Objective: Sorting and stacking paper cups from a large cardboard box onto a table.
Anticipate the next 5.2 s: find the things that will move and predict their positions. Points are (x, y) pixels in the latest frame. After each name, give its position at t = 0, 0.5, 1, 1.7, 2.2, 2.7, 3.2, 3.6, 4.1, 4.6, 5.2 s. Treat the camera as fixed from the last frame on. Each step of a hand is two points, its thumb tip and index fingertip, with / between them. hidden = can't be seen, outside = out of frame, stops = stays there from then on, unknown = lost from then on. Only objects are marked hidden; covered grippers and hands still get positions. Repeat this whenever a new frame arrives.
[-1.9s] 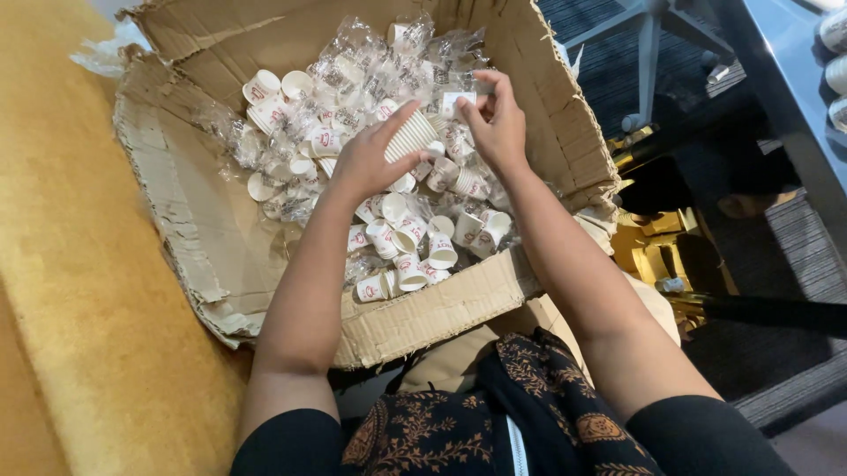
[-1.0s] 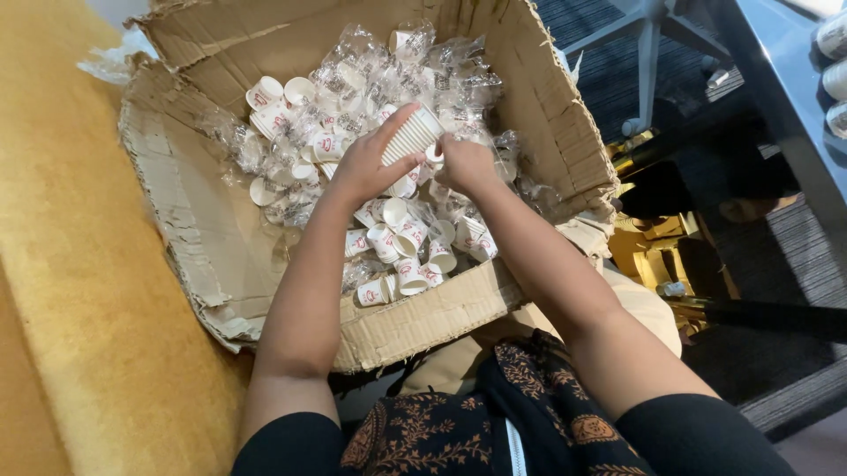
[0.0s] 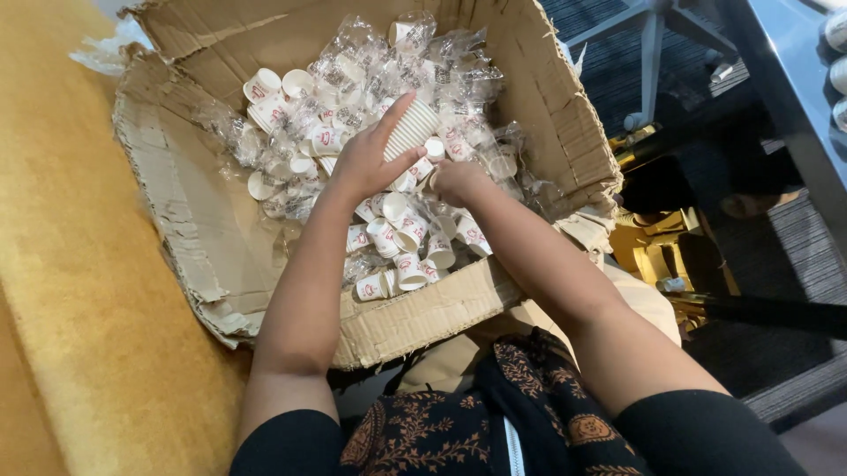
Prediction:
stack of white paper cups: (410, 131) (412, 143) (378, 96) (384, 113) (393, 116) (394, 122) (407, 162) (421, 173) (404, 132) (402, 141) (411, 141)
left hand: (422, 154)/(409, 91) (422, 172)/(418, 104) (394, 118)/(355, 52) (401, 135)/(370, 71) (406, 141)/(382, 77) (407, 148)/(385, 84) (401, 194)/(424, 132) (423, 207)/(442, 145) (415, 160)/(404, 94) (410, 169)/(405, 107) (416, 167)/(415, 105)
right hand: (448, 194)/(439, 193) (447, 111)/(441, 132) (432, 116)/(434, 123) (405, 173)/(425, 152) (426, 198)/(434, 162) (451, 139)/(446, 128) (450, 137)/(444, 132) (430, 171)/(421, 135) (398, 200)/(407, 177) (441, 102)/(452, 95) (406, 227)/(386, 197)

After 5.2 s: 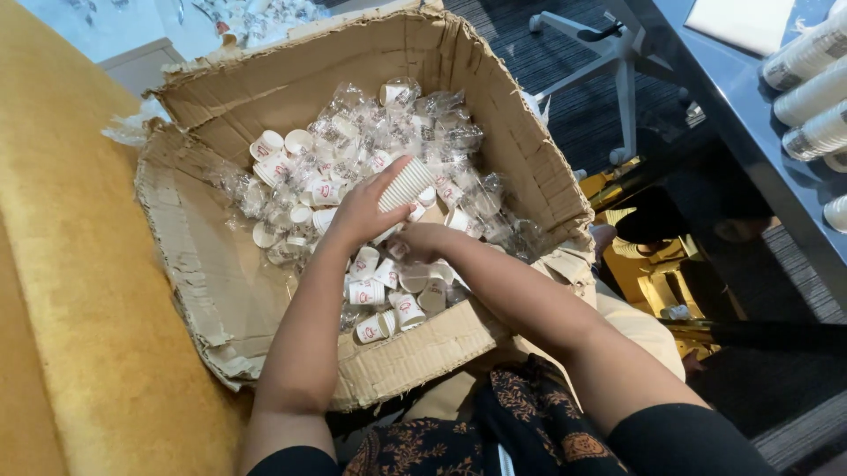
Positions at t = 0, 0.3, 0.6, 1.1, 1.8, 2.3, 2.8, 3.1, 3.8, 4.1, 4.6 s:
stack of white paper cups: (405, 186) (402, 182) (392, 178) (394, 180) (402, 175) (396, 175) (393, 168) (389, 159) (399, 186) (402, 185) (386, 170)
white paper cup with red print: hidden (431, 190) (425, 152) hidden hidden hidden hidden hidden hidden hidden hidden
left hand: (410, 210)/(407, 155) (408, 207)/(402, 150) (402, 204)/(390, 147) (402, 206)/(393, 147) (410, 202)/(396, 143) (406, 199)/(392, 142) (403, 194)/(383, 138) (400, 183)/(374, 130) (407, 212)/(397, 155) (411, 213)/(401, 154) (395, 194)/(375, 140)
right hand: (407, 265)/(387, 237) (430, 179)/(436, 175) (431, 152)/(425, 155) (412, 173)/(411, 164) (433, 213)/(418, 187) (435, 165)/(444, 168) (448, 141)/(437, 148) (447, 229)/(444, 230) (444, 141)/(439, 157) (436, 145)/(434, 164) (435, 222)/(434, 208)

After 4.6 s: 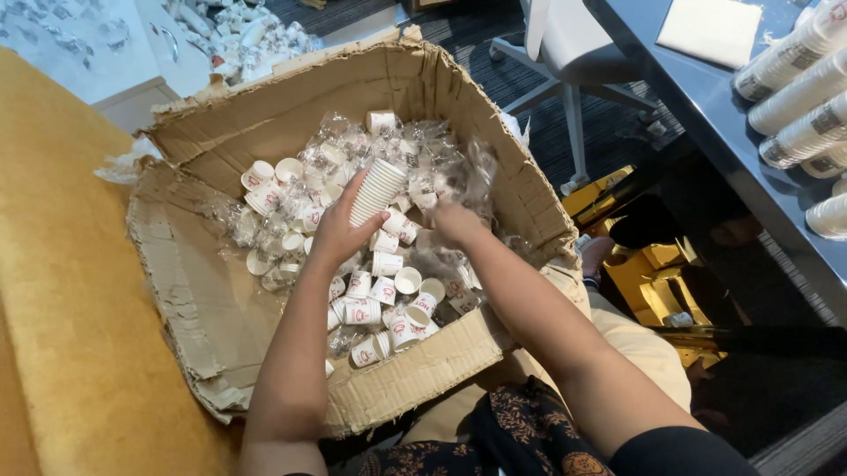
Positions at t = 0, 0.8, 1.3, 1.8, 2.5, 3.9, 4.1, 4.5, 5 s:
stack of white paper cups: (376, 193) (384, 194) (388, 204) (390, 202) (430, 252) outside outside hidden hidden
left hand: (386, 216)/(364, 165) (394, 215)/(376, 165) (397, 230)/(382, 179) (406, 224)/(384, 174) (399, 191)/(453, 211) (660, 259)/(665, 247) (603, 282)/(596, 239) (272, 221)/(255, 195) (347, 289)/(326, 241)
right hand: (429, 240)/(427, 227) (425, 182)/(442, 184) (398, 201)/(396, 174) (401, 226)/(401, 158) (426, 299)/(417, 249) outside outside (651, 285)/(672, 271) (390, 268)/(374, 245)

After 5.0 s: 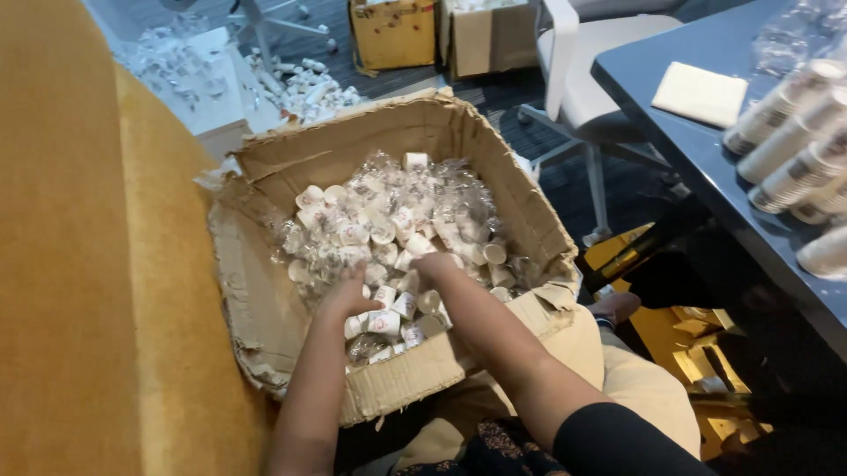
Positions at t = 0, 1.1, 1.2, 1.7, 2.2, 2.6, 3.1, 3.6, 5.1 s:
stack of white paper cups: hidden (384, 260) (388, 262) (401, 262) (413, 263) (397, 260) (397, 253) hidden (405, 252)
white paper cup with red print: hidden hidden hidden hidden hidden (438, 230) (438, 212) hidden hidden
left hand: (381, 308)/(366, 262) (393, 268)/(391, 256) (396, 268)/(393, 254) (412, 265)/(402, 218) (434, 277)/(421, 239) (416, 271)/(398, 230) (418, 266)/(395, 219) (416, 261)/(403, 221) (419, 252)/(399, 215)
right hand: (422, 292)/(410, 269) (443, 257)/(445, 245) (447, 237)/(451, 227) (392, 258)/(398, 261) (428, 279)/(428, 266) (429, 247)/(450, 244) (429, 220)/(451, 229) (392, 274)/(404, 270) (426, 227)/(429, 209)

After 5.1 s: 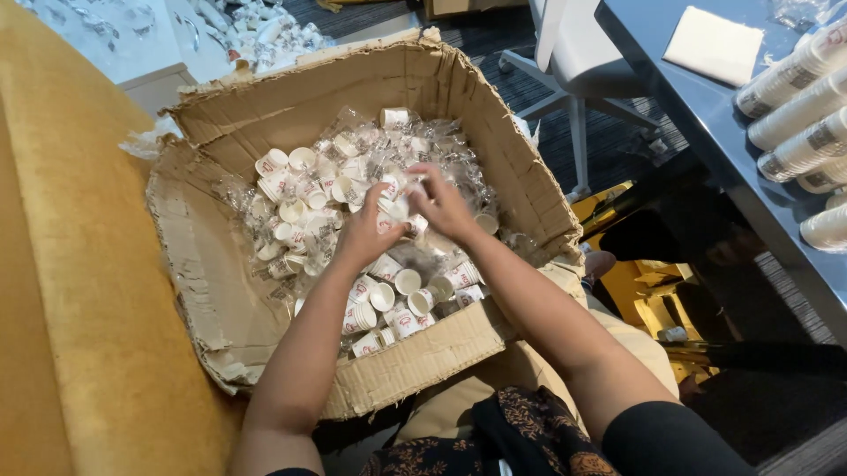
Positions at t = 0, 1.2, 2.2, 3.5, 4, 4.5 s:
left hand: (404, 223)/(380, 183) (408, 219)/(386, 202) (411, 218)/(391, 199) (417, 231)/(393, 178) (410, 215)/(389, 201) (414, 218)/(398, 198)
right hand: (410, 195)/(412, 175) (435, 191)/(436, 177) (441, 207)/(437, 202) (408, 199)/(399, 177) (443, 222)/(439, 207) (442, 229)/(438, 211)

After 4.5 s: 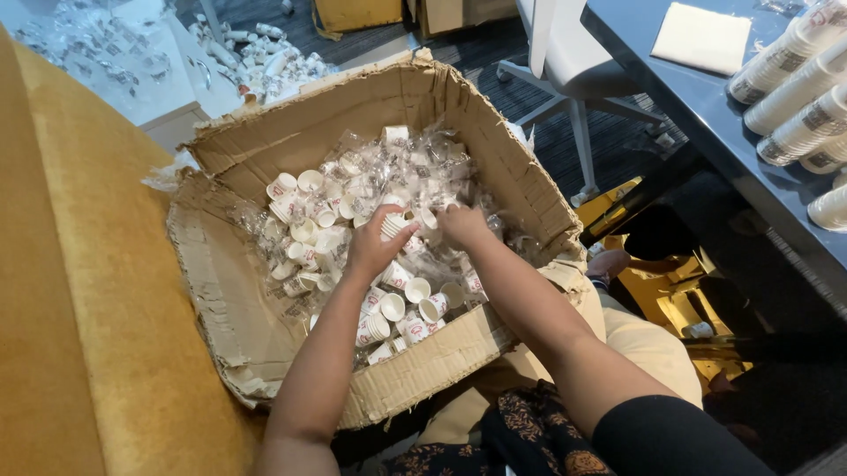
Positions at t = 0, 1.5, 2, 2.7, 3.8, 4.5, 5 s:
white paper cup with red print: hidden hidden hidden hidden (428, 236) (439, 211) hidden
left hand: (416, 229)/(400, 211) (414, 228)/(398, 211) (408, 220)/(391, 201) (406, 225)/(390, 201) (413, 234)/(400, 207) (410, 231)/(395, 198) (420, 246)/(416, 205)
right hand: (447, 239)/(443, 222) (441, 262)/(442, 256) (436, 214)/(452, 192) (445, 263)/(442, 258) (422, 231)/(419, 224) (439, 237)/(444, 223) (412, 212)/(412, 230)

